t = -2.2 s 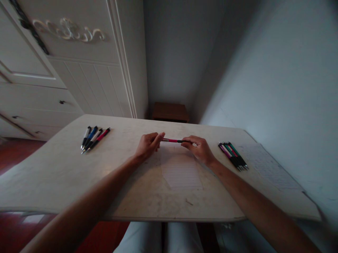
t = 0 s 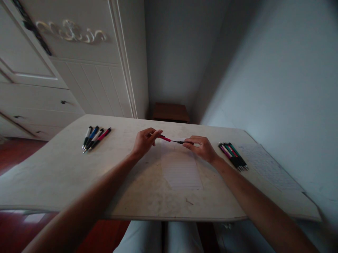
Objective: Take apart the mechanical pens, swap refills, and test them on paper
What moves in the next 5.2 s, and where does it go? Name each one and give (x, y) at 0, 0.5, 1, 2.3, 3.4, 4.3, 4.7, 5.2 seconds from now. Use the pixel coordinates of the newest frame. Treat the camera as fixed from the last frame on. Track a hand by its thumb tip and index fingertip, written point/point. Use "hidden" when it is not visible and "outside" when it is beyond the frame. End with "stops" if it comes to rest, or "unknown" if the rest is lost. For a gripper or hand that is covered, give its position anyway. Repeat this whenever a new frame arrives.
black pen grip section: (182, 143) (184, 144) (184, 145) (196, 137) stops
thin pen refill: (174, 141) (175, 147) (168, 148) (168, 148) (173, 146) (179, 152) (178, 152) (173, 153)
left hand: (162, 131)/(159, 138) (162, 134)/(161, 137) (164, 139)/(162, 138) (165, 146)/(165, 146) (167, 145)/(167, 146) (168, 149)/(168, 150) stops
right hand: (183, 145)/(182, 145) (185, 146)/(183, 145) (185, 147)/(183, 145) (197, 136)/(196, 134) (183, 147)/(179, 139) (177, 156)/(173, 153) (178, 155)/(173, 152) (177, 157)/(176, 160)

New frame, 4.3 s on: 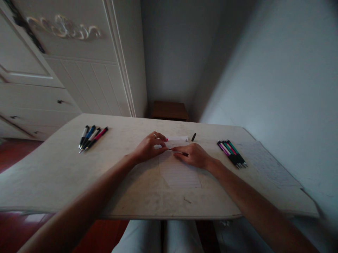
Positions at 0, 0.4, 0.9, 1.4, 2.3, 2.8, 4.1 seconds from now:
thin pen refill: (176, 151) (176, 151) (170, 152) (170, 146) (170, 149) stops
left hand: (166, 148)/(166, 149) (167, 147)/(167, 149) (166, 146)/(166, 147) (166, 142)/(166, 142) (166, 145)/(166, 144) (162, 139)/(162, 139) (158, 139)/(158, 140)
right hand: (175, 155)/(171, 151) (176, 154)/(171, 151) (175, 156)/(174, 159) (177, 154)/(174, 153) (180, 147)/(177, 144) (189, 135)/(198, 145) (184, 141)/(195, 150)

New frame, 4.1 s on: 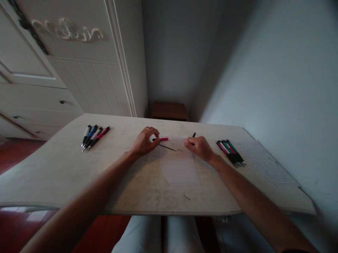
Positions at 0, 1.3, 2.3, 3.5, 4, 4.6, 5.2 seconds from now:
pink pen barrel: (161, 139) (161, 135) (164, 138) (151, 140) (152, 139) (154, 139) (158, 139)
right hand: (184, 140)/(194, 149) (184, 142)/(178, 141) (181, 148)/(179, 147) (181, 148)/(180, 149) (189, 136)/(186, 133) (190, 135)/(187, 133) (175, 153)/(173, 151)

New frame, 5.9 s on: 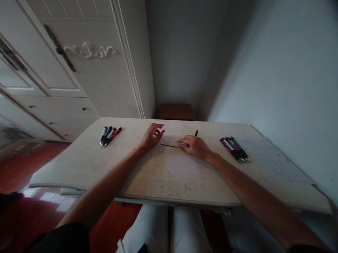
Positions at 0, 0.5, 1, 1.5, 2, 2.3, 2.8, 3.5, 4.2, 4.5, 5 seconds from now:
pink pen barrel: (161, 132) (163, 131) (161, 135) (169, 140) (166, 138) (161, 133) hidden hidden hidden hidden hidden
thin pen refill: (170, 145) (170, 145) (170, 145) (170, 145) (170, 145) (169, 146) (168, 145) (177, 132) (176, 134) stops
left hand: (162, 133)/(164, 126) (165, 133)/(169, 129) (165, 134)/(170, 131) (175, 141)/(177, 139) (172, 137)/(174, 137) (166, 131)/(165, 132) (161, 133)/(163, 135) (158, 129)/(160, 130) (162, 134)/(164, 135) stops
right hand: (179, 145)/(177, 145) (178, 141)/(178, 141) (177, 139)/(177, 139) (175, 139)/(174, 140) (175, 142)/(173, 141) (175, 148)/(174, 147) (174, 146)/(174, 148) (184, 135)/(183, 137) stops

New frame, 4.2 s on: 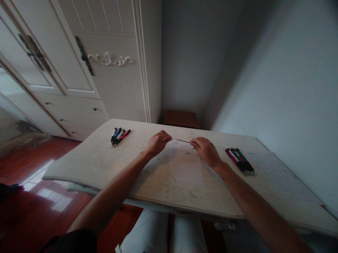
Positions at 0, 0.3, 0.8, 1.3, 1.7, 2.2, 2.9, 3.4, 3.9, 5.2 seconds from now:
left hand: (170, 139)/(172, 140) (170, 139)/(172, 140) (170, 140)/(172, 142) (171, 142)/(173, 144) (172, 142)/(174, 144) (173, 144)/(175, 144) (171, 145)/(174, 134) (170, 145)/(173, 134) (172, 146)/(175, 136) (178, 148)/(184, 141)
right hand: (191, 143)/(189, 144) (191, 143)/(189, 144) (191, 143)/(189, 145) (191, 142)/(189, 142) (191, 144)/(188, 144) (192, 143)/(189, 143) (191, 143)/(189, 143) (189, 145)/(186, 145) (188, 146)/(185, 146) (186, 148)/(182, 141)

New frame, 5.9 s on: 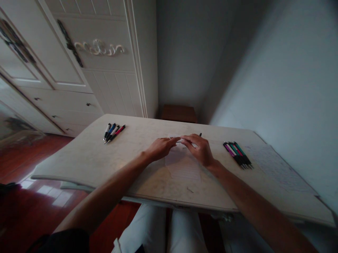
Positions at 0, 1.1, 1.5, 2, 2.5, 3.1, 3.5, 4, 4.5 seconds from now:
left hand: (174, 145)/(180, 138) (176, 140)/(176, 140) (175, 143)/(176, 140) (175, 141)/(176, 142) (173, 141)/(174, 142) (174, 142)/(175, 143) (177, 146)/(179, 145) stops
right hand: (182, 142)/(178, 138) (186, 144)/(186, 144) (184, 148)/(184, 149) (184, 145)/(184, 147) (185, 142)/(182, 141) (185, 142)/(181, 138) (181, 145)/(176, 138) stops

